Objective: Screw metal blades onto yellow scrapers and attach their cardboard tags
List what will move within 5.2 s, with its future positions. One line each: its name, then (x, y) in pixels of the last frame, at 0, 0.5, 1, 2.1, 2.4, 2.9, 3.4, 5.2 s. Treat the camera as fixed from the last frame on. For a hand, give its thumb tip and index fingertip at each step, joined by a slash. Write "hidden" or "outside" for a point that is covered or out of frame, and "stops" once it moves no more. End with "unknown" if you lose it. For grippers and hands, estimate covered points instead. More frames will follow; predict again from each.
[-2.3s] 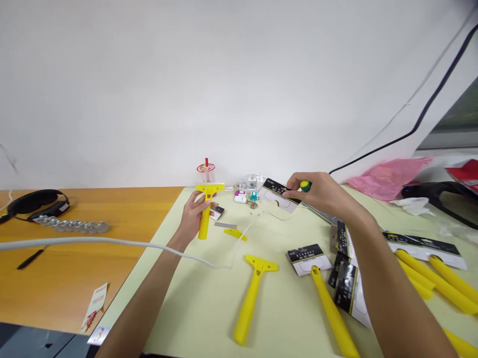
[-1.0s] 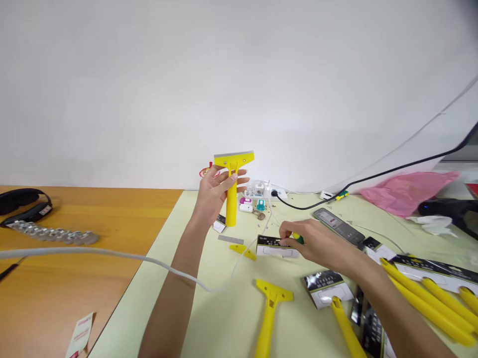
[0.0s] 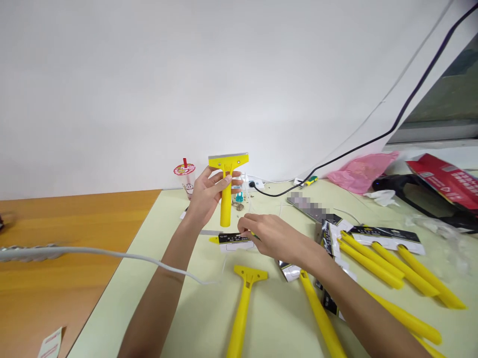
yellow scraper with metal blade: (227, 185) (227, 194) (227, 210) (242, 225) (254, 233) (268, 243) (279, 262) (259, 234)
black and white folding cardboard tag: (235, 241) (237, 235) (248, 211) (257, 221) (271, 235) (285, 249) (322, 286) (278, 281)
green and yellow screwdriver: (254, 235) (258, 232) (274, 211) (301, 227) (309, 231) (332, 263) outside outside
left hand: (235, 176)/(228, 168) (240, 185)/(236, 175) (253, 205)/(241, 208) (256, 208)/(254, 216) (275, 222)/(276, 227) (303, 256)/(298, 244) (327, 317)/(310, 270) (275, 250)/(261, 235)
right hand: (255, 231)/(246, 238) (257, 227)/(249, 233) (264, 205)/(258, 210) (274, 209)/(266, 211) (291, 222)/(283, 228) (311, 245)/(300, 243) (330, 290)/(314, 270) (287, 293)/(278, 281)

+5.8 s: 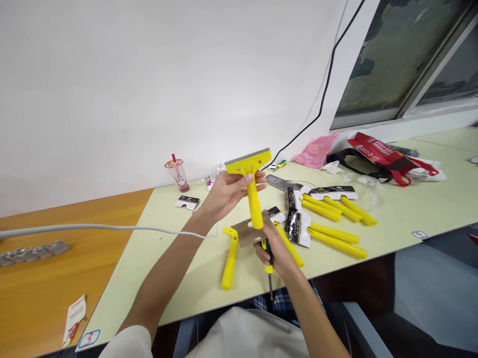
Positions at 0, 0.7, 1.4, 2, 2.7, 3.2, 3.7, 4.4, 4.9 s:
yellow scraper with metal blade: (252, 185) (250, 192) (237, 187) (236, 189) (243, 194) (259, 187) (256, 188) (232, 200) (233, 215)
black and white folding cardboard tag: (252, 230) (250, 226) (251, 230) (245, 218) (251, 218) (257, 214) (258, 215) (241, 229) (259, 235)
green and yellow screwdriver: (268, 265) (267, 263) (267, 267) (263, 261) (266, 260) (269, 257) (271, 259) (268, 265) (288, 259)
left hand: (255, 174)/(256, 174) (255, 186)/(252, 175) (239, 178)/(235, 169) (239, 182)/(237, 171) (245, 195)/(242, 180) (212, 192)/(213, 182) unknown
right hand: (255, 220)/(255, 228) (261, 219)/(255, 224) (261, 230)/(258, 236) (252, 227)/(257, 234) (254, 226)/(256, 232) (260, 223)/(260, 229) (261, 225)/(260, 228) (247, 233)/(248, 239) (259, 241)/(261, 250)

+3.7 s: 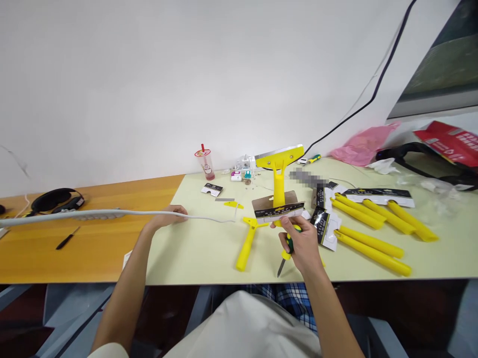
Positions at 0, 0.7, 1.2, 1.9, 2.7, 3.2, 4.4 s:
yellow scraper with metal blade: (279, 179) (253, 189) (253, 203) (259, 222) (259, 227) (258, 227) (278, 234)
black and white folding cardboard tag: (278, 207) (260, 218) (278, 226) (278, 240) (276, 244) (275, 243) (276, 218)
green and yellow screwdriver: (287, 251) (283, 255) (305, 254) (310, 268) (308, 273) (307, 273) (302, 250)
right hand: (280, 216)/(279, 220) (265, 222)/(266, 229) (276, 231)/(278, 241) (282, 237)/(287, 254) (278, 241)/(284, 255) (276, 243)/(282, 254) (271, 219)/(279, 227)

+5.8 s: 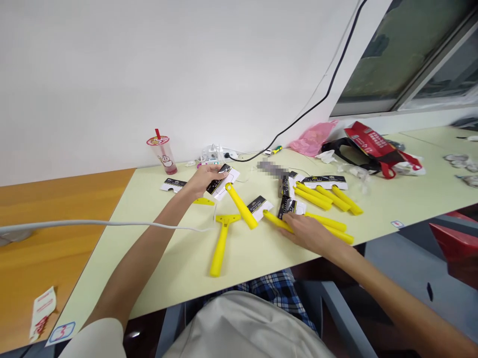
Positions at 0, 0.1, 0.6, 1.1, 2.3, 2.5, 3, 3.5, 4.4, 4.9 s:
yellow scraper with metal blade: (235, 198) (236, 198) (259, 218) (270, 227) (264, 230) stops
black and white folding cardboard tag: (223, 181) (223, 181) (244, 196) (260, 206) (255, 207) stops
yellow scraper with cardboard tag: (272, 217) (278, 204) (278, 216) (277, 230) stops
yellow scraper with cardboard tag: (329, 231) (329, 231) (329, 231) (327, 224) (300, 223) stops
yellow scraper with cardboard tag: (320, 220) (320, 220) (320, 220) (327, 219) (304, 217) stops
yellow scraper with cardboard tag: (308, 197) (308, 197) (308, 197) (308, 197) (304, 194) (307, 186) (307, 181) (310, 190) (313, 200) (317, 211)
yellow scraper with cardboard tag: (309, 192) (309, 192) (309, 192) (309, 192) (306, 189) (316, 195) (322, 189) (318, 191) (325, 205) (325, 205)
left hand: (232, 175)/(227, 173) (232, 175)/(227, 173) (252, 190)/(248, 186) (269, 204)/(267, 200) (261, 205)/(261, 200) (261, 205)/(261, 198) (267, 189)/(267, 186) (284, 180)/(287, 180) (288, 175)/(290, 179) (265, 177)/(261, 180)
right hand: (282, 226)/(286, 226) (287, 216)/(292, 218) (278, 224)/(287, 227) (315, 223)/(322, 223) (304, 200)/(310, 189) (313, 192)/(318, 190) (310, 185)/(321, 193) (307, 188)/(317, 194) (291, 207)/(294, 206) (263, 225)/(261, 222)

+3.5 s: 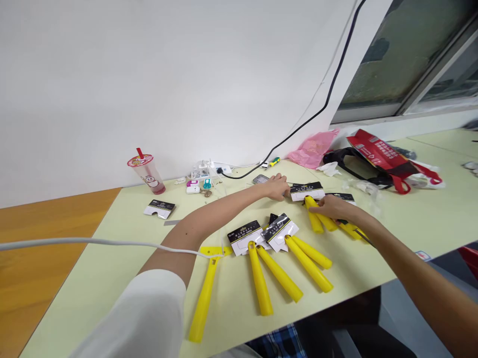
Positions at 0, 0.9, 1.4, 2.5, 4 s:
yellow scraper with metal blade: (256, 270) (256, 270) (256, 264) (199, 250) (201, 252)
black and white folding cardboard tag: (246, 238) (246, 238) (244, 237) (180, 236) (200, 245)
yellow scraper with cardboard tag: (312, 210) (316, 227) (322, 238) stops
yellow scraper with cardboard tag: (322, 213) (330, 232) stops
left hand: (282, 199)/(286, 197) (287, 193)/(289, 197) (258, 201)/(254, 203) (179, 223)/(181, 230) (189, 232)/(187, 234)
right hand: (308, 209)/(321, 216) (289, 238)/(294, 236) (257, 260)/(256, 254) (199, 255)/(192, 243) (199, 244)/(207, 248)

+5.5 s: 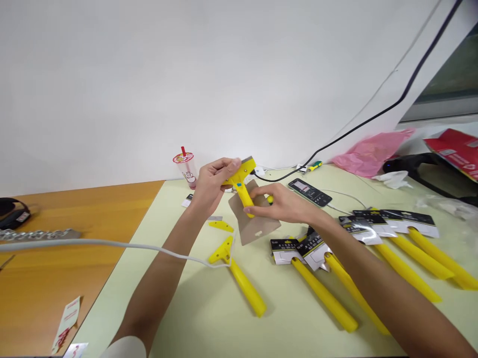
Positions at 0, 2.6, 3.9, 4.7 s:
yellow scraper with metal blade: (243, 191) (240, 231) (232, 240) (233, 241)
black and white folding cardboard tag: (255, 214) (271, 265) (260, 267) (258, 268)
green and yellow screwdriver: (270, 199) (269, 228) (256, 234) (254, 235)
right hand: (245, 209)/(251, 211) (252, 254)/(263, 252) (244, 259)/(255, 256) (242, 258)/(255, 255)

